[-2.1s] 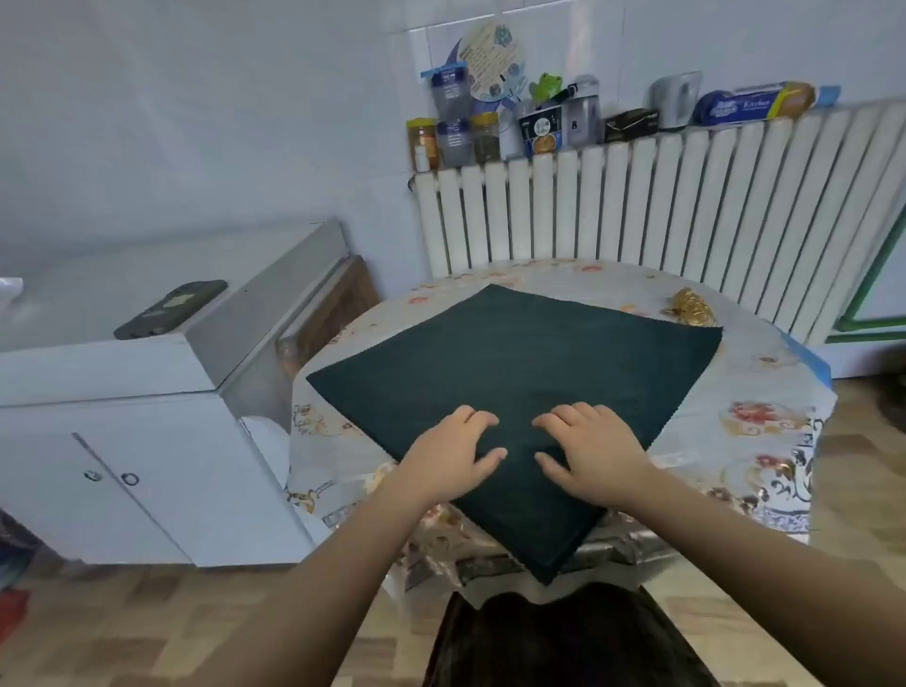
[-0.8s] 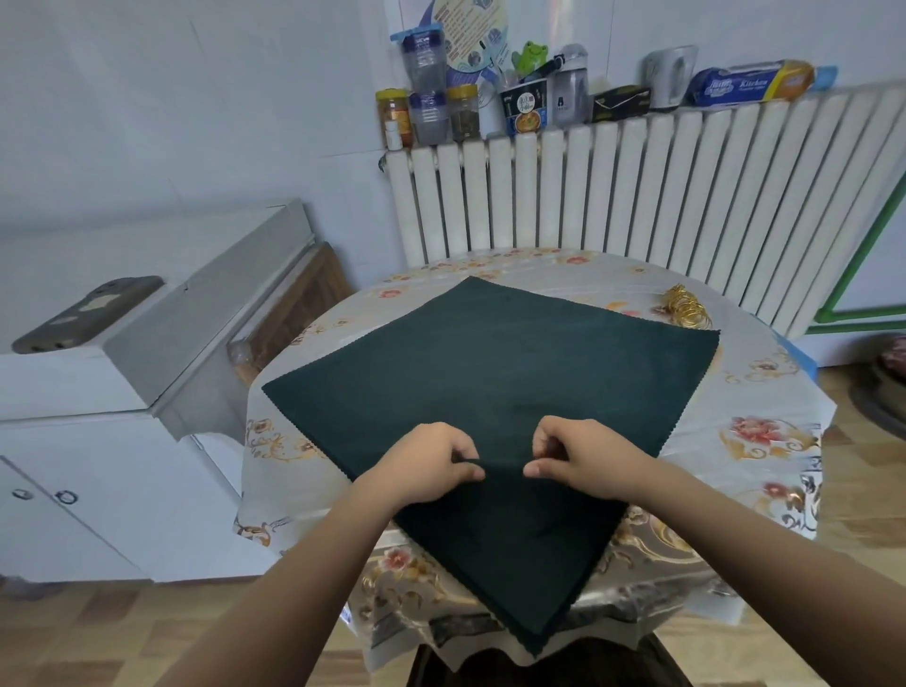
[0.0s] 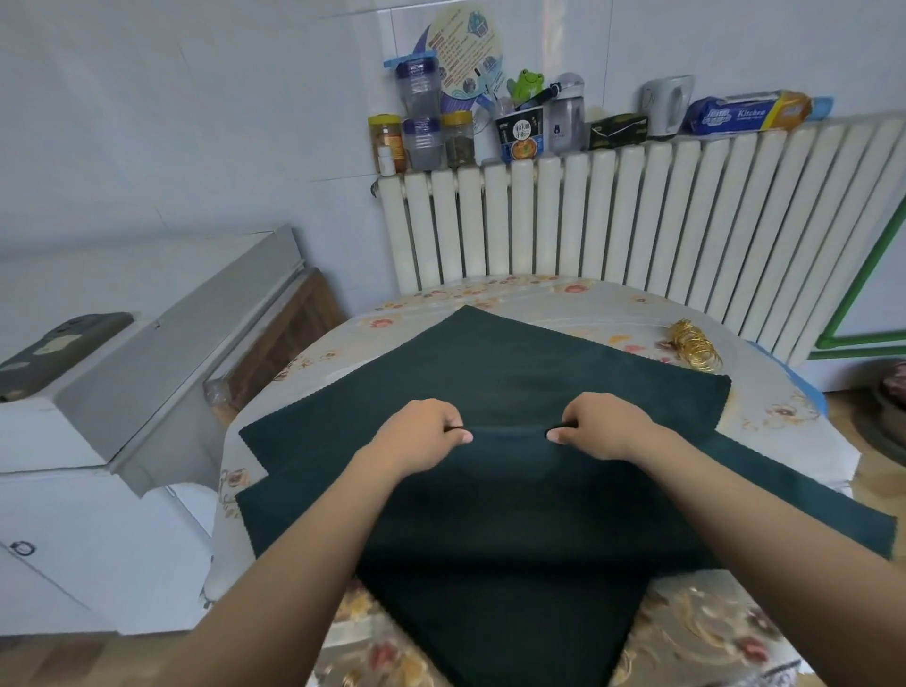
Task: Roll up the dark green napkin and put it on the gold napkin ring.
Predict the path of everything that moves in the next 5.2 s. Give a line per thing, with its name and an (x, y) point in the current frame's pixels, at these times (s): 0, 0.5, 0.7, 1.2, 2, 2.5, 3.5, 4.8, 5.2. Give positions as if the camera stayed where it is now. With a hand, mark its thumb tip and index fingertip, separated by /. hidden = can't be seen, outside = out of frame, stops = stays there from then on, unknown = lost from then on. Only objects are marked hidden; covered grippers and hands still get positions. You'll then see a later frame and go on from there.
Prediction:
dark green cloth napkin: (510, 475) (506, 484) (504, 473) (515, 450) (515, 435) (513, 434) (513, 444) stops
left hand: (469, 429)/(450, 441) (505, 438)/(502, 440) (498, 436)/(488, 423) (501, 360)/(489, 362) (500, 349)/(494, 350) (499, 345)/(498, 348) (516, 365)/(507, 345) (513, 384)/(508, 378) (513, 378)/(507, 372)
right hand: (546, 427)/(583, 439) (508, 459)/(508, 447) (517, 405)/(528, 413) (544, 358)/(554, 360) (540, 343)/(547, 354) (542, 342)/(541, 347) (519, 362)/(530, 345) (525, 379)/(532, 363) (527, 371)/(532, 365)

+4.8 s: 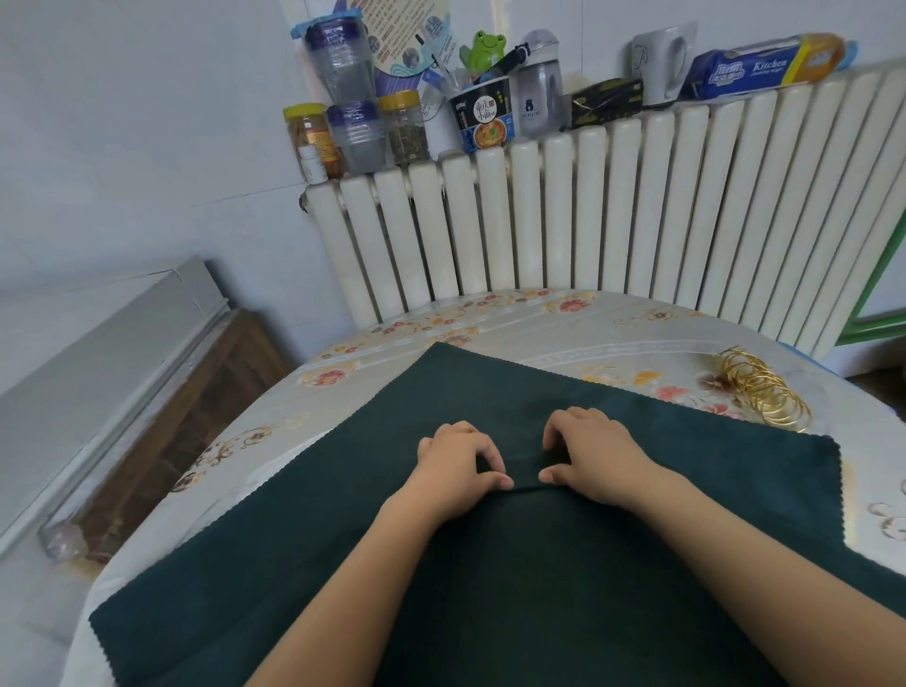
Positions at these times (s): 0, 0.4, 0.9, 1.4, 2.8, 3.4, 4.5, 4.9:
dark green cloth napkin: (524, 581) (527, 577) (534, 605) (534, 603) (546, 630) (554, 674) outside outside
left hand: (515, 474)/(507, 465) (516, 469)/(505, 458) (507, 526)/(505, 528) (521, 531)/(493, 492) (518, 588)/(498, 552) (512, 671)/(496, 653) (431, 681)/(433, 603) outside/(382, 635)
right hand: (532, 463)/(538, 435) (535, 455)/(540, 442) (557, 515)/(560, 514) (550, 511)/(549, 460) (566, 588)/(573, 533) (586, 663)/(608, 635) outside/(467, 655) outside/(445, 651)

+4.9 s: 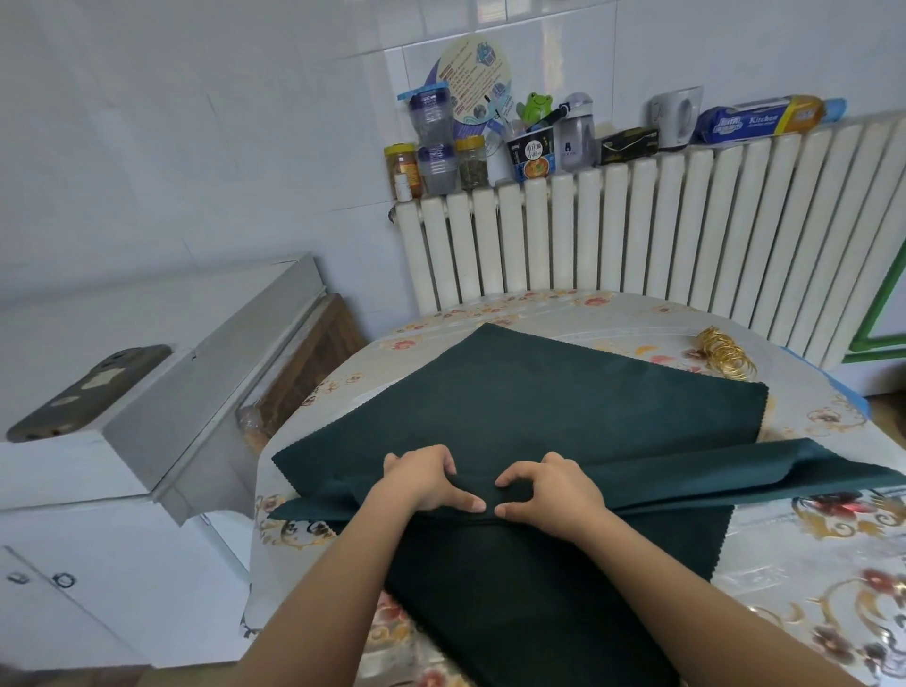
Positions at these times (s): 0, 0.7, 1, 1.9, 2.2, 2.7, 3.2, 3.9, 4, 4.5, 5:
dark green cloth napkin: (493, 496) (496, 494) (511, 510) (541, 508) (566, 510) (575, 506) (563, 518) (541, 535) (545, 533) (559, 522) (558, 519)
left hand: (487, 499)/(453, 472) (488, 501)/(466, 502) (490, 507)/(503, 520) (527, 506)/(527, 469) (535, 506)/(513, 489) (536, 501)/(513, 491) (529, 471)/(513, 499) (531, 524)/(517, 506) (529, 516)/(509, 516) (555, 518)/(550, 473) (552, 524)/(539, 457)
right hand: (488, 502)/(493, 474) (499, 495)/(493, 470) (506, 499)/(533, 520) (544, 500)/(541, 465) (599, 474)/(618, 453) (596, 472)/(604, 456) (582, 495)/(572, 480) (540, 516)/(541, 481) (554, 490)/(547, 468) (561, 475)/(569, 470) (569, 494)/(578, 483)

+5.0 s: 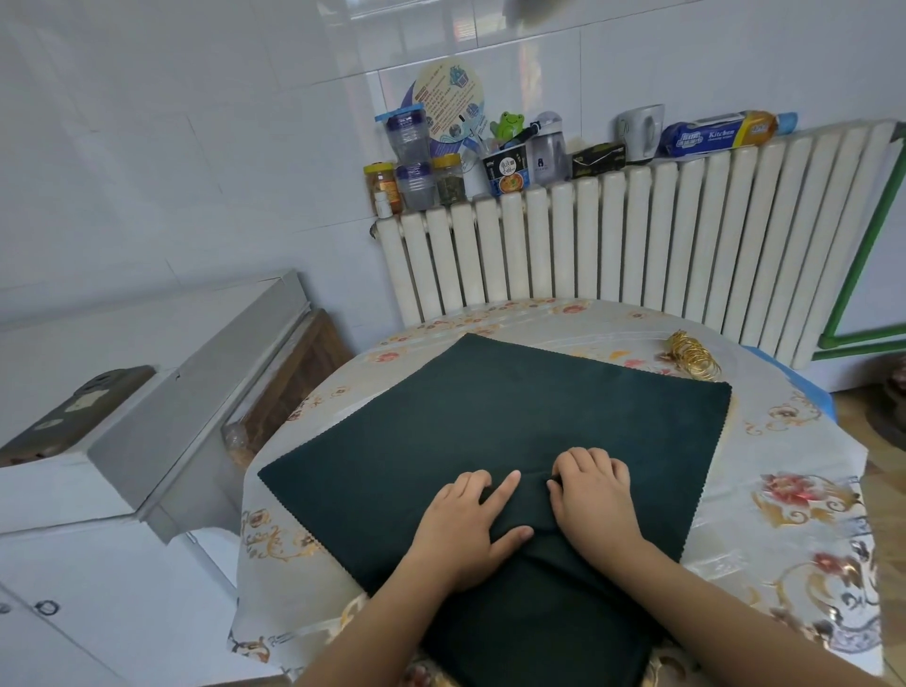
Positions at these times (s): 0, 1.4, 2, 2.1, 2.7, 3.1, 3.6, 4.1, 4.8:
dark green cloth napkin: (535, 521) (536, 504) (539, 497) (538, 495) (539, 490) (542, 487) (566, 410) (597, 382) (599, 385)
left hand: (528, 527)/(516, 463) (525, 487)/(532, 457) (534, 499)/(531, 466) (531, 490)/(533, 465) (528, 479)/(533, 468) (534, 476)/(544, 456) (546, 400)/(549, 384) (577, 381)/(579, 366) (575, 390)/(579, 372)
right hand: (546, 498)/(554, 486) (543, 505)/(538, 498) (542, 489)/(546, 493) (542, 487)/(546, 492) (544, 491)/(543, 477) (545, 490)/(543, 477) (600, 388)/(595, 385) (675, 358)/(713, 333) (693, 360)/(718, 345)

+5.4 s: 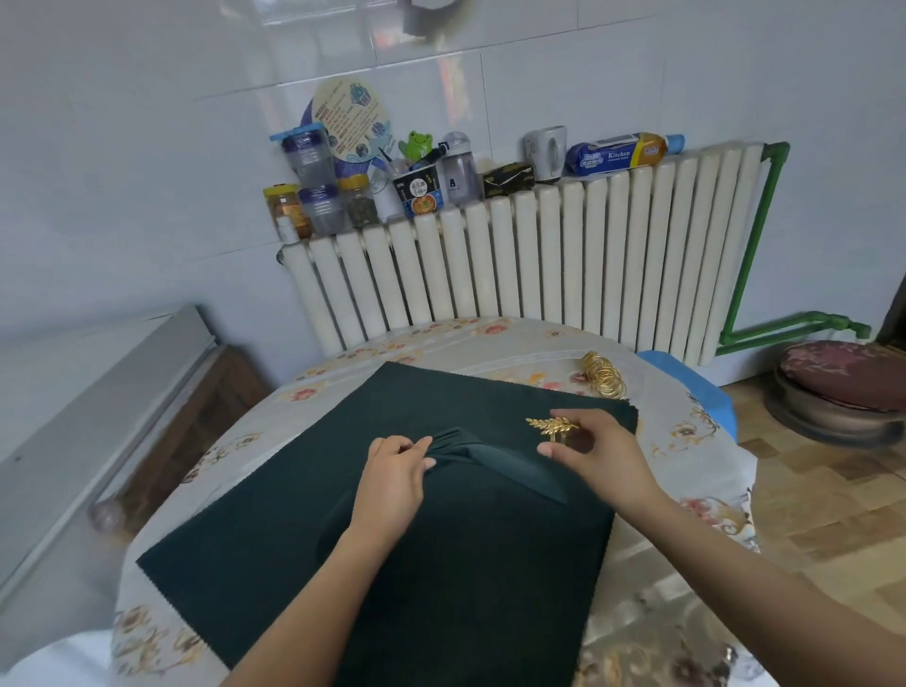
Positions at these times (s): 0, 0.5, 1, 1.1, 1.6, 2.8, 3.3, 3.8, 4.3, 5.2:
dark green cloth napkin: (450, 450) (408, 475) (433, 498) (435, 502) (446, 523) (455, 560) (456, 571) (465, 571) (448, 572) (404, 582)
gold leaf napkin ring: (553, 426) (523, 497) (516, 512) (519, 514) (490, 528) (495, 550) (475, 556) (472, 560) (411, 564) (422, 566)
left hand: (425, 457)/(425, 436) (377, 483)/(377, 461) (404, 511)/(409, 481) (406, 516)/(414, 484) (427, 540)/(433, 509) (462, 563)/(477, 531) (473, 599)/(475, 538) (496, 584)/(486, 541) (434, 598)/(430, 550) (413, 591)/(406, 576)
right hand: (540, 442)/(551, 405) (505, 515)/(521, 476) (491, 540)/(496, 494) (490, 542)/(492, 504) (470, 558)/(474, 492) (476, 587)/(495, 540) (472, 595)/(469, 548) (488, 583)/(484, 550) (489, 575)/(486, 558) (413, 586)/(403, 549)

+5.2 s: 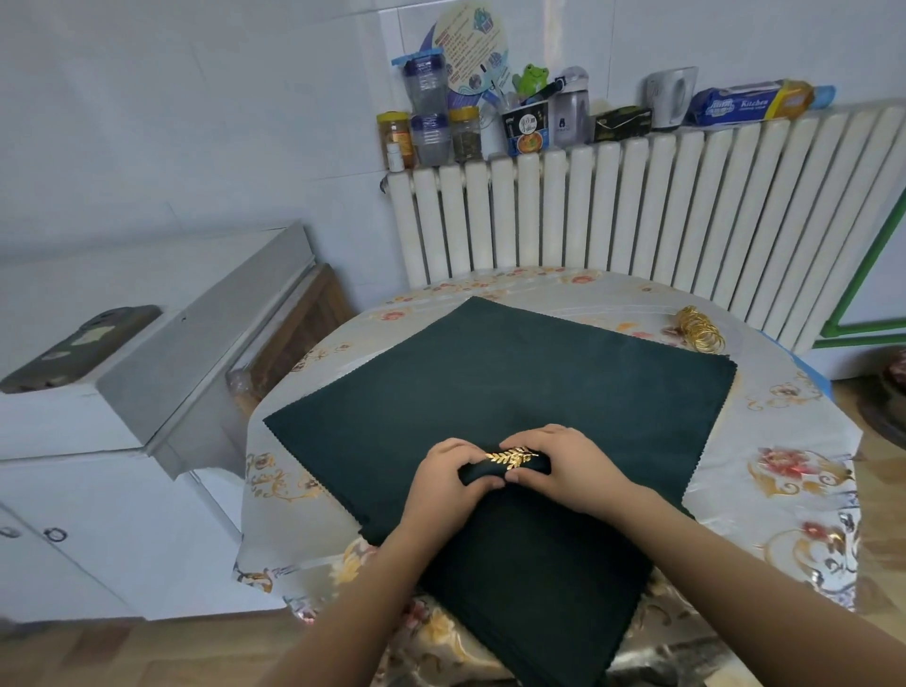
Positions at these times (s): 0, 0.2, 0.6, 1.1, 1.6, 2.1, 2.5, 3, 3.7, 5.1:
dark green cloth napkin: (495, 467) (500, 472) (503, 474) (505, 477) (511, 496) (537, 493) (533, 500) (528, 500) (521, 423) (524, 266)
gold leaf napkin ring: (512, 458) (517, 455) (517, 453) (516, 458) (518, 457) (525, 459) (514, 463) (517, 467) (522, 387) (524, 255)
left hand: (502, 476)/(496, 463) (498, 489)/(486, 482) (503, 476)/(488, 461) (493, 465)/(486, 473) (520, 487)/(493, 499) (534, 460)/(534, 427) (531, 472)/(535, 446) (533, 482)/(536, 447) (481, 397)/(485, 397) (505, 272)/(509, 270)
right hand: (504, 470)/(496, 442) (510, 465)/(501, 440) (512, 459)/(504, 436) (515, 465)/(506, 437) (524, 464)/(528, 424) (564, 475)/(576, 467) (555, 515)/(569, 526) (557, 433)/(567, 468) (578, 369)/(563, 383) (549, 263)/(550, 248)

